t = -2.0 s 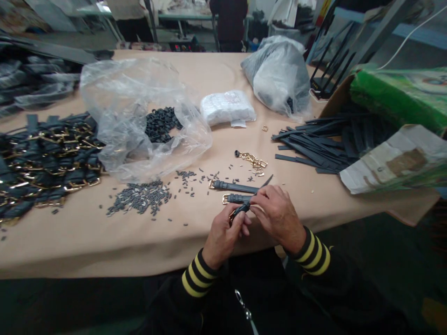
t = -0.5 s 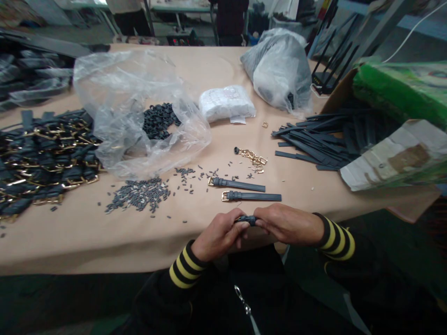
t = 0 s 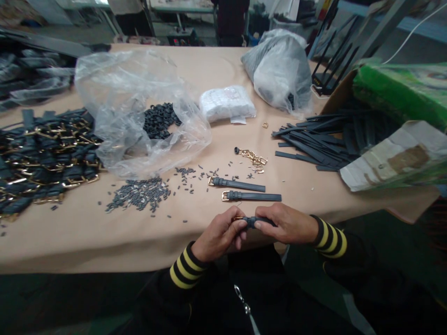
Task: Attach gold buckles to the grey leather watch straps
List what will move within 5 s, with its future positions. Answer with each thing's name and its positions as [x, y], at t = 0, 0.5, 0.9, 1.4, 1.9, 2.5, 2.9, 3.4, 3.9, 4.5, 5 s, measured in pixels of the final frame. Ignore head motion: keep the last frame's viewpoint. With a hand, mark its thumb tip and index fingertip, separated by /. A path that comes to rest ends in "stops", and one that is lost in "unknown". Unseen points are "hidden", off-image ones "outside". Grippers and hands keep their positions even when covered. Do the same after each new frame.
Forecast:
grey leather strap with gold buckle: [258, 221] [257, 219] [247, 182] [241, 182] [245, 182] stops
grey leather strap: [296, 156] [296, 156] [296, 156] [296, 156] [296, 156] [250, 214] [254, 223] [249, 228] [248, 213] [270, 194] [253, 185]
dark keeper loop: [237, 150] [237, 150] [237, 150] [237, 150] [237, 150] [237, 150] [237, 150] [237, 150] [237, 150] [234, 149] [231, 175]
left hand: [246, 222]/[244, 228] [249, 219]/[246, 227] [238, 184]/[234, 192] [224, 190]/[225, 183] [226, 200]/[229, 192] [225, 198]/[230, 208] [223, 200]/[226, 215] [229, 207]/[228, 207] [230, 197]/[233, 206] [238, 150]/[238, 151] [229, 176]/[226, 177]
right hand: [258, 226]/[265, 230] [254, 225]/[265, 231] [271, 168]/[271, 167] [301, 156]/[299, 154] [293, 157]/[291, 156] [240, 209]/[242, 209] [239, 214]/[241, 214] [234, 221]/[235, 221] [237, 209]/[240, 210] [260, 180]/[258, 188] [246, 183]/[248, 195]

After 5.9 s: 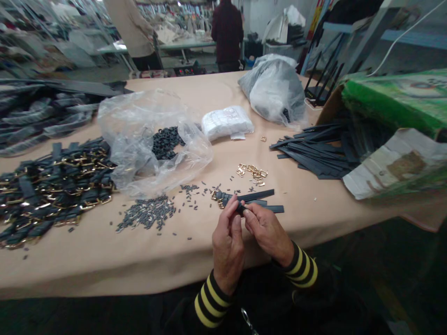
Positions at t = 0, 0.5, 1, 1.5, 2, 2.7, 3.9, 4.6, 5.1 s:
grey leather strap: [247, 213] [245, 214] [243, 212] [270, 193] [275, 196] [258, 214] [252, 206] [247, 223] [246, 219]
gold buckle: hidden hidden hidden [242, 166] [244, 184] [247, 224] [238, 213] [237, 216] [246, 225]
left hand: [237, 216]/[236, 201] [232, 212]/[229, 204] [237, 210]/[238, 219] [241, 170]/[244, 171] [244, 186]/[246, 186] [244, 225]/[254, 229] [238, 215]/[237, 217] [239, 213]/[234, 217] [246, 221]/[247, 216]
right hand: [244, 210]/[243, 220] [246, 208]/[241, 211] [241, 214]/[243, 220] [266, 185]/[264, 192] [261, 193]/[261, 195] [251, 225]/[254, 226] [254, 207]/[251, 209] [252, 227]/[245, 230] [249, 224]/[246, 224]

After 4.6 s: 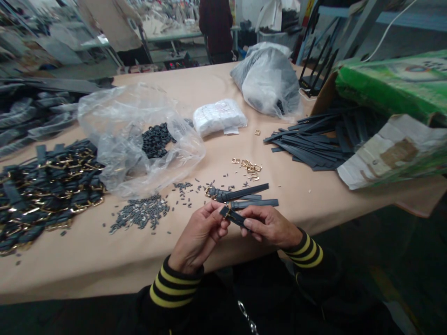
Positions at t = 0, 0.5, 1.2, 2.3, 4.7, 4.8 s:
grey leather strap: [239, 220] [238, 216] [234, 216] [230, 230] [182, 178] [185, 180]
gold buckle: [228, 213] [237, 221] [234, 219] [231, 225] [170, 184] [172, 183]
left hand: [230, 210]/[225, 214] [238, 218]/[239, 212] [237, 220]/[236, 218] [231, 231]/[233, 226] [175, 178]/[177, 185] [177, 178]/[179, 185]
right hand: [244, 223]/[237, 226] [241, 220]/[238, 221] [238, 220]/[240, 221] [232, 232]/[234, 226] [137, 158]/[138, 150] [141, 167]/[141, 157]

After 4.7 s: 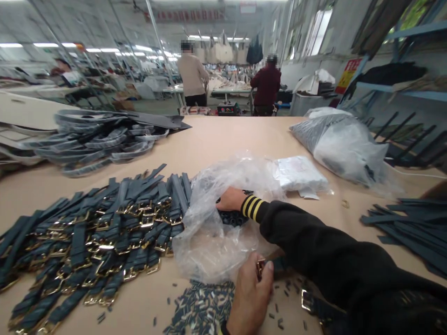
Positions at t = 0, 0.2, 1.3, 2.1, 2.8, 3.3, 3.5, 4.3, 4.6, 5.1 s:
grey leather strap: [278, 264] [283, 269] [360, 326] outside outside outside outside outside outside outside
dark keeper loop: hidden hidden [328, 323] outside hidden hidden hidden hidden hidden hidden
gold buckle: [261, 268] [261, 266] outside outside outside outside outside outside outside [338, 318]
handful of dark keeper loops: [229, 210] [229, 208] [335, 228] stops
dark keeper loop: hidden hidden hidden [419, 306] outside outside outside outside outside outside
left hand: [270, 263]/[270, 274] [271, 262]/[270, 272] outside outside outside outside outside outside outside outside/[352, 311]
right hand: [210, 209]/[210, 197] [214, 221]/[213, 207] [362, 221]/[351, 213] [424, 322]/[426, 323] outside outside outside outside outside outside

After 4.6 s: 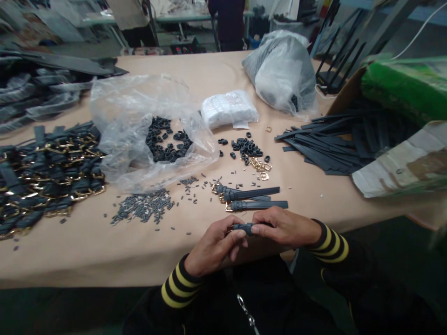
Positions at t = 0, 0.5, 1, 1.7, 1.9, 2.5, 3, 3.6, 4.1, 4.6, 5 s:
grey leather strap: [252, 228] [243, 190] [263, 193] stops
grey leather strap: hidden hidden [302, 148] [248, 221] [249, 222] [241, 237] [239, 225] [273, 203] [277, 195] [257, 205] [254, 208]
gold buckle: [230, 228] [217, 191] [225, 194] [236, 200] [236, 200] [236, 200] [236, 200] [236, 200] [236, 200] hidden hidden
dark keeper loop: [249, 228] [235, 191] hidden hidden hidden hidden hidden hidden hidden hidden hidden
dark keeper loop: hidden hidden hidden hidden hidden hidden [231, 153] [231, 153] [236, 155] [239, 199] [246, 206]
left hand: [244, 231]/[247, 237] [228, 195]/[223, 184] [244, 202]/[241, 190] [212, 201]/[221, 207] [215, 203]/[220, 214] [228, 213]/[231, 231] [229, 225]/[234, 219] [230, 169]/[236, 169] [235, 157]/[238, 159] [241, 197]/[245, 195] [246, 202]/[246, 199]
right hand: [251, 232]/[260, 238] [239, 203]/[240, 205] [304, 150]/[306, 147] [255, 223]/[263, 241] [257, 224]/[264, 242] [233, 236]/[234, 237] [229, 225]/[228, 226] [263, 182]/[261, 186] [265, 180]/[262, 187] [255, 205]/[256, 216] [251, 209]/[243, 214]

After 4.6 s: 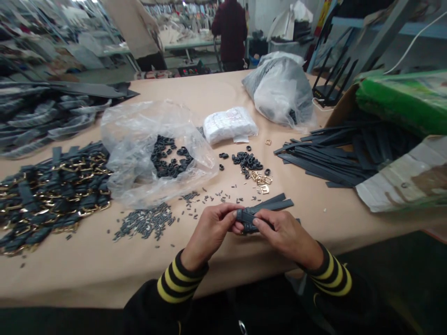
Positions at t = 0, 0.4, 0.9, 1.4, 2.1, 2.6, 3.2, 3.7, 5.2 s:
grey leather strap: [257, 221] [254, 225] [255, 217] [296, 199] [271, 207] [265, 224] [264, 227] [255, 225] [252, 225]
dark keeper loop: [239, 215] [246, 222] [252, 214] hidden hidden hidden hidden hidden hidden
gold buckle: hidden hidden hidden [262, 183] [254, 190] [243, 206] [250, 217] [255, 234] [252, 224]
left hand: [241, 213]/[246, 211] [245, 219]/[246, 215] [251, 211]/[255, 214] [262, 182]/[264, 184] [254, 189]/[253, 194] [244, 204]/[243, 204] [249, 215]/[245, 216] [255, 223]/[253, 219] [256, 228]/[255, 232]
right hand: [255, 222]/[256, 233] [251, 226]/[243, 231] [252, 217]/[256, 228] [290, 186]/[287, 194] [269, 205]/[266, 215] [266, 225]/[261, 232] [263, 230]/[255, 235] [257, 233]/[251, 233] [253, 234]/[257, 235]

